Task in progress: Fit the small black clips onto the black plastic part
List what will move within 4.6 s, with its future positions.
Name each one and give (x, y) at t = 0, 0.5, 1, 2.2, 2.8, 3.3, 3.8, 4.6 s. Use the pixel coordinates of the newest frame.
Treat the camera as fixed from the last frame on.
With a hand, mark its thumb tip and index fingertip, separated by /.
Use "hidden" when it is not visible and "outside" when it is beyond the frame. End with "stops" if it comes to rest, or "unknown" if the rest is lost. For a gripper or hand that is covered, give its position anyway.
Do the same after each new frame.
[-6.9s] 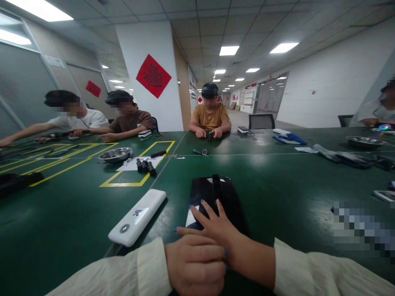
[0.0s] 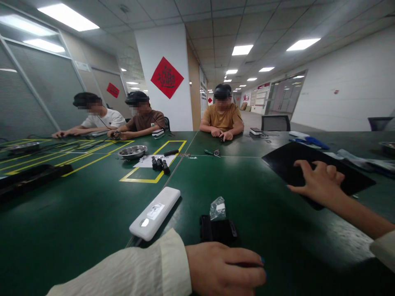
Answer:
glossy black plastic base plate: (312, 171) (267, 204) (254, 217) (257, 238) stops
small black plastic clip bracket: (217, 229) (217, 229) (217, 229) (217, 229) (217, 229) (217, 229) (217, 229) (203, 235)
left hand: outside/(245, 291) (249, 295)/(247, 290) outside outside outside outside outside/(258, 292) outside
right hand: (287, 180)/(297, 166) (251, 224)/(253, 198) (249, 214)/(252, 199) unknown

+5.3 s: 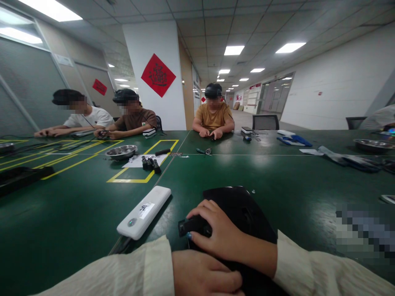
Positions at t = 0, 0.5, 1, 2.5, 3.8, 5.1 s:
small black plastic clip bracket: (194, 226) (197, 224) (196, 224) (238, 199) (249, 196) (241, 197)
small clear plastic bag: (213, 227) (213, 227) (213, 227) (225, 207) hidden hidden
left hand: outside outside outside outside (236, 295)/(228, 294) (224, 256)/(228, 267)
right hand: (194, 238)/(188, 221) (197, 235)/(187, 215) (195, 242)/(184, 222) (252, 198)/(246, 184) (255, 182)/(242, 170) (252, 187)/(260, 198)

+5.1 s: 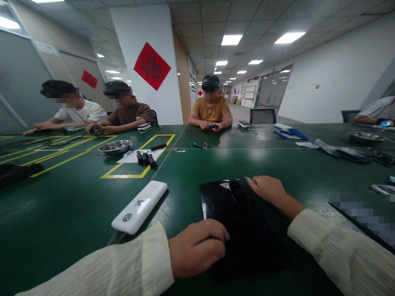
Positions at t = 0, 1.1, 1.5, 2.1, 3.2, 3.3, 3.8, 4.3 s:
glossy black plastic base plate: (237, 224) (237, 224) (237, 224) (237, 224) (235, 226) (238, 222) (240, 203) (234, 206)
left hand: (219, 248)/(223, 258) (213, 217)/(198, 202) (212, 208)/(196, 190) (213, 210)/(225, 218) (189, 194)/(196, 205) (186, 192)/(194, 202) (202, 192)/(206, 202) (210, 190)/(215, 199)
right hand: (248, 180)/(256, 191) (226, 209)/(222, 208) (224, 208)/(222, 208) (225, 216)/(223, 215) (241, 189)/(231, 182) (246, 184)/(235, 178) (253, 189)/(246, 177) (242, 198)/(235, 184)

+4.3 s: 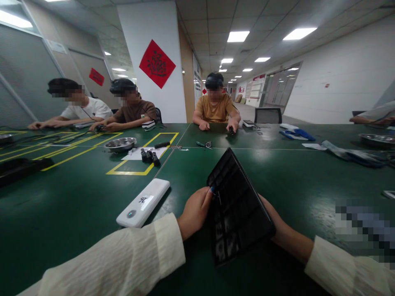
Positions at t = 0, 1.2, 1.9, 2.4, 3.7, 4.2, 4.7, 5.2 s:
glossy black plastic base plate: (237, 207) (232, 210) (232, 212) (231, 212) (245, 206) stops
left hand: (213, 190)/(217, 199) (215, 195)/(216, 202) (216, 190)/(217, 202) (216, 195)/(217, 204) (216, 221)/(224, 214) (216, 224)/(224, 216) (216, 220)/(221, 216) (216, 198)/(216, 199)
right hand: (245, 200)/(239, 185) (246, 201)/(240, 187) (247, 204)/(239, 186) (246, 202)/(239, 187) (255, 198)/(249, 187) (256, 198)/(252, 186) (256, 197)/(251, 188) (257, 197)/(252, 189)

